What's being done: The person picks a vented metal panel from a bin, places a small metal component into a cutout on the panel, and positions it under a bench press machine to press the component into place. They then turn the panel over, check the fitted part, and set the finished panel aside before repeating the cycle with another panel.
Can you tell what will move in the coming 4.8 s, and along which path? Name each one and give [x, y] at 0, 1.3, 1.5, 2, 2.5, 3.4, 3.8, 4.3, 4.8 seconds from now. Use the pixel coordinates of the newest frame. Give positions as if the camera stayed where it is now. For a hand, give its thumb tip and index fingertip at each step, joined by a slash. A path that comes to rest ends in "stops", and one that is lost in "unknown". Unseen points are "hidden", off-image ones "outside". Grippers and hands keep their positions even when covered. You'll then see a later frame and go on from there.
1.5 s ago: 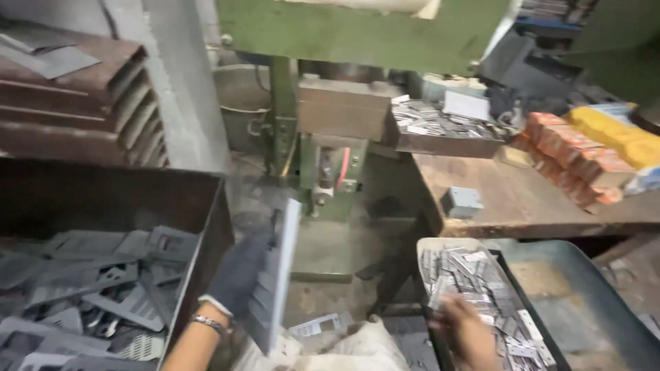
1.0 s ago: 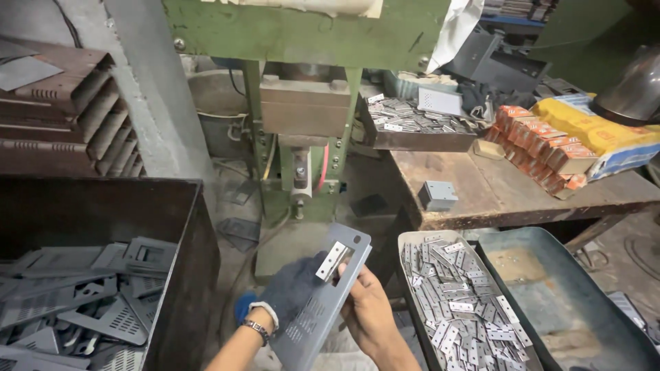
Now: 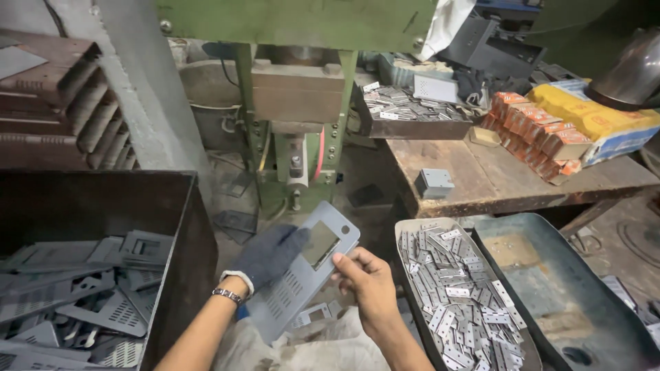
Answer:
gray vented metal panel: [302, 270] [279, 204] [275, 200] [273, 198] [273, 190] [279, 146] [278, 155] [285, 147] [288, 148]
small metal hinge: [327, 254] [310, 225] [308, 223] [304, 219] [303, 209] [304, 157] [308, 165] [311, 157] [312, 159]
left hand: [305, 235]/[297, 239] [266, 226]/[274, 215] [263, 226]/[272, 215] [259, 223]/[270, 214] [258, 211]/[265, 195] [267, 152]/[271, 150] [253, 147]/[259, 147] [250, 142]/[255, 145] [251, 142]/[257, 147]
right hand: [339, 256]/[339, 264] [343, 243]/[339, 237] [340, 242]/[337, 236] [337, 238]/[335, 235] [336, 227]/[333, 225] [334, 168]/[335, 170] [334, 168]/[334, 172] [342, 170]/[341, 171] [341, 172]/[340, 173]

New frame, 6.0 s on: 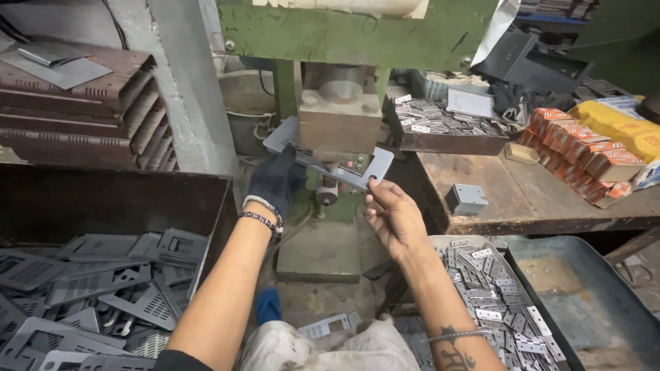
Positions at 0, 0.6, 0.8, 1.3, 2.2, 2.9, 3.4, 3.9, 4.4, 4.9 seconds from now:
gray vented metal panel: [325, 164] [319, 157] [312, 153] [292, 142] hidden [301, 295] [343, 229] [353, 245] [354, 250] [353, 251]
small metal hinge: [349, 170] [336, 165] [327, 163] hidden hidden [280, 315] [324, 245] [330, 257] [328, 263] [328, 263]
small square metal plate: [471, 195] [471, 195] [471, 195] [471, 195] [475, 193] [379, 210] [342, 253] [348, 267] [347, 275] [346, 275]
right hand: [375, 182]/[375, 185] [368, 183]/[367, 185] [356, 176]/[358, 180] [373, 192]/[369, 197] [464, 201]/[498, 197] [385, 229]/[403, 206] [351, 276]/[360, 232] [376, 252]/[374, 252] [368, 269]/[370, 259] [369, 268]/[370, 258]

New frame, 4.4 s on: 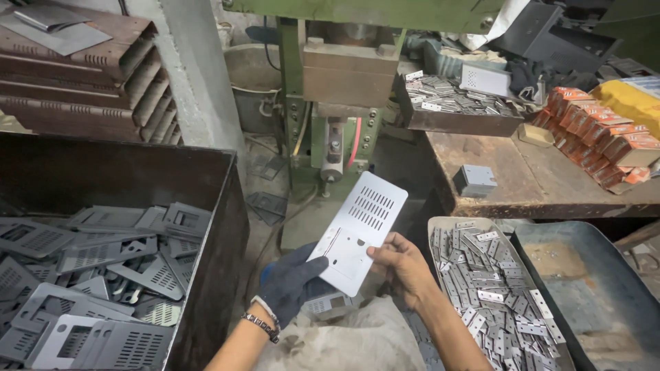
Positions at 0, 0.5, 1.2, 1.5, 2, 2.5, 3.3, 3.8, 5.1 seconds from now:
gray vented metal panel: [358, 231] [357, 231] [359, 230] [357, 232] [359, 231] [376, 190] [344, 154] [347, 151] [349, 149]
small metal hinge: [332, 242] [332, 242] [333, 243] [331, 244] [333, 242] [347, 202] [325, 149] [331, 146] hidden
small square metal plate: [351, 254] [350, 254] [352, 254] [350, 254] [352, 252] [370, 212] [345, 152] [351, 150] [353, 143]
left hand: [323, 260]/[333, 245] [324, 259]/[331, 246] [325, 261]/[331, 247] [311, 246]/[330, 248] [328, 258]/[334, 246] [345, 222]/[348, 208] [323, 163]/[322, 156] [337, 170]/[329, 149] [340, 161]/[331, 147]
right hand: [372, 250]/[374, 240] [373, 249]/[374, 239] [373, 248]/[375, 239] [374, 249]/[376, 240] [374, 248]/[376, 239] [395, 208]/[396, 193] [368, 145]/[364, 139] [373, 140]/[371, 135] [383, 125]/[372, 124]

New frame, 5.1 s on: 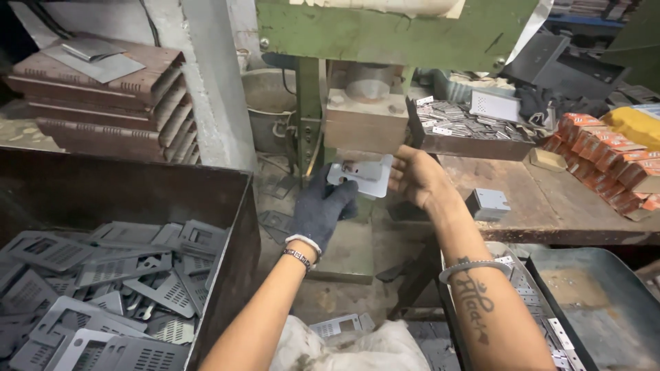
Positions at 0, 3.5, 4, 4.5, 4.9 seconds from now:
gray vented metal panel: hidden [324, 367] [323, 245] [352, 235] [344, 231]
small metal hinge: hidden hidden [581, 330] [375, 260] [370, 261]
left hand: [353, 185]/[343, 171] outside [319, 274]/[325, 251] [352, 270]/[355, 249] [346, 268]/[346, 242]

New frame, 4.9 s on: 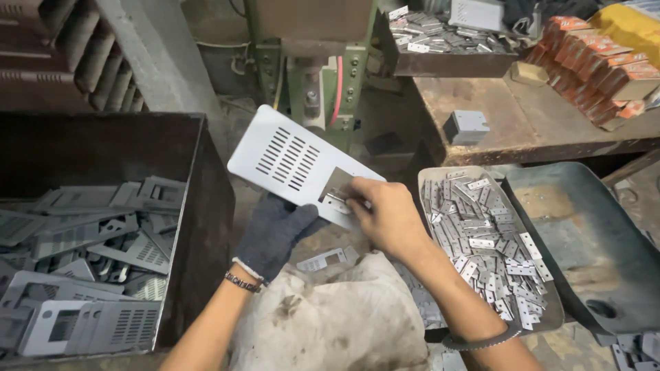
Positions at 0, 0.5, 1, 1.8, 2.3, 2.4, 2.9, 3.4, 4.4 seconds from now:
gray vented metal panel: [307, 170] [312, 168] [299, 158] [298, 154] [299, 157] [300, 158] [296, 153] [285, 106] [296, 73]
small metal hinge: [336, 200] [334, 205] [330, 188] [330, 182] [330, 183] [331, 185] [331, 180] [319, 129] [325, 87]
left hand: [311, 208]/[311, 182] [313, 208]/[317, 186] [301, 193]/[299, 165] [297, 189]/[294, 161] [297, 185]/[297, 167] [294, 185]/[298, 169] [287, 182]/[294, 163] [276, 128]/[279, 121] [289, 81]/[292, 76]
right hand: [351, 202]/[349, 191] [343, 213]/[348, 206] [368, 195]/[381, 178] [359, 207]/[357, 200] [359, 208]/[357, 200] [360, 208]/[358, 200] [362, 202]/[360, 194] [352, 146]/[351, 147] [355, 95]/[359, 102]

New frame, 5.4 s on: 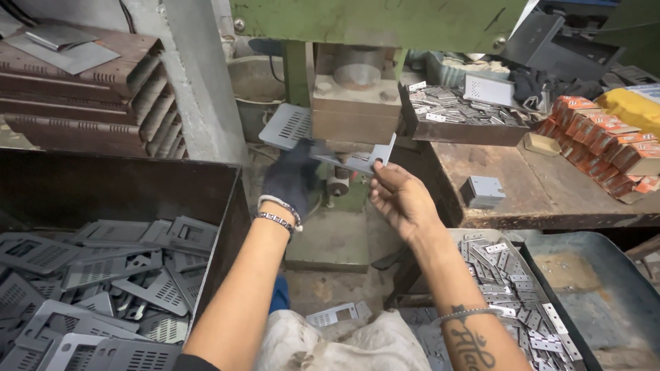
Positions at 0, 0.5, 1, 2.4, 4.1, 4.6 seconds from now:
gray vented metal panel: [324, 154] [329, 151] [332, 151] [295, 142] hidden hidden
small metal hinge: [357, 159] [358, 156] [361, 157] [326, 163] hidden hidden
small square metal plate: [487, 187] [487, 187] [487, 187] [487, 187] [489, 192] [459, 186]
left hand: [303, 141]/[308, 139] [302, 139]/[303, 140] [302, 140]/[306, 147] [272, 166]/[267, 149] unknown
right hand: [379, 165]/[381, 170] [386, 166]/[388, 170] [392, 173]/[390, 173] [455, 210]/[450, 214] [478, 199]/[508, 196] [451, 199]/[476, 188]

